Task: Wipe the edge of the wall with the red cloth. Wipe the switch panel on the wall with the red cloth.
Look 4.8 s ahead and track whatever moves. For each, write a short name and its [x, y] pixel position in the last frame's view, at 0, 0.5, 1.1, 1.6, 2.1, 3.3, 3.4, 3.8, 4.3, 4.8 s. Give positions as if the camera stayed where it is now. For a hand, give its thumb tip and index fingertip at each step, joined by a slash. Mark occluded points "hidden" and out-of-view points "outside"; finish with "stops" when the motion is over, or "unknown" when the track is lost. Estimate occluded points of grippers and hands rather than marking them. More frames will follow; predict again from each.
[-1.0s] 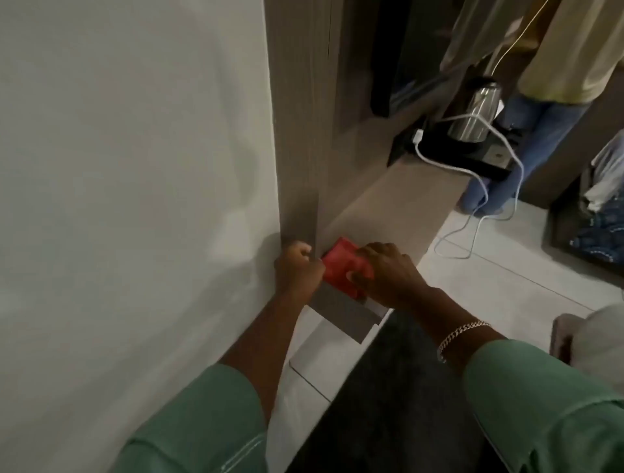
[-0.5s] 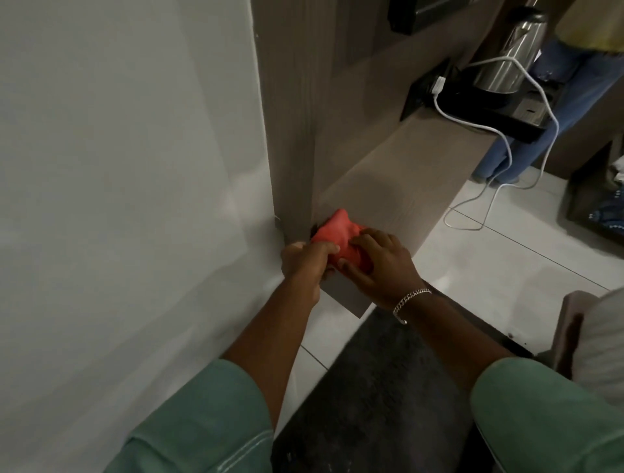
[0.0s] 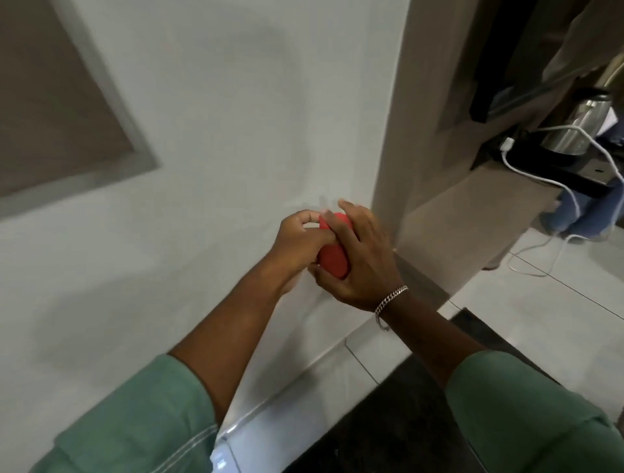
red cloth: [334, 246] outside outside outside outside outside outside outside outside hidden
right hand: [312, 265]/[324, 215] outside unknown

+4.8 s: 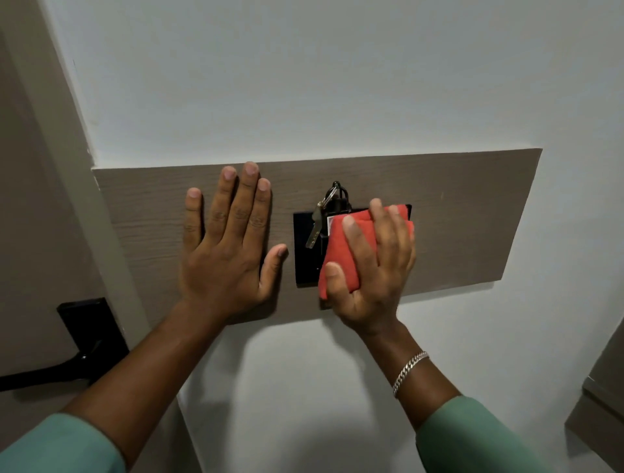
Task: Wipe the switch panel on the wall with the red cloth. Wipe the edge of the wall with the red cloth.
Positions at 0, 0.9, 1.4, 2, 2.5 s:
red cloth: [363, 250] [360, 254] [400, 248] outside outside
left hand: [279, 237]/[256, 175] [278, 237]/[255, 175] [392, 249]/[376, 224] outside/[622, 317] outside
right hand: [331, 254]/[345, 213] [325, 262]/[341, 218] [383, 254]/[400, 203] outside outside

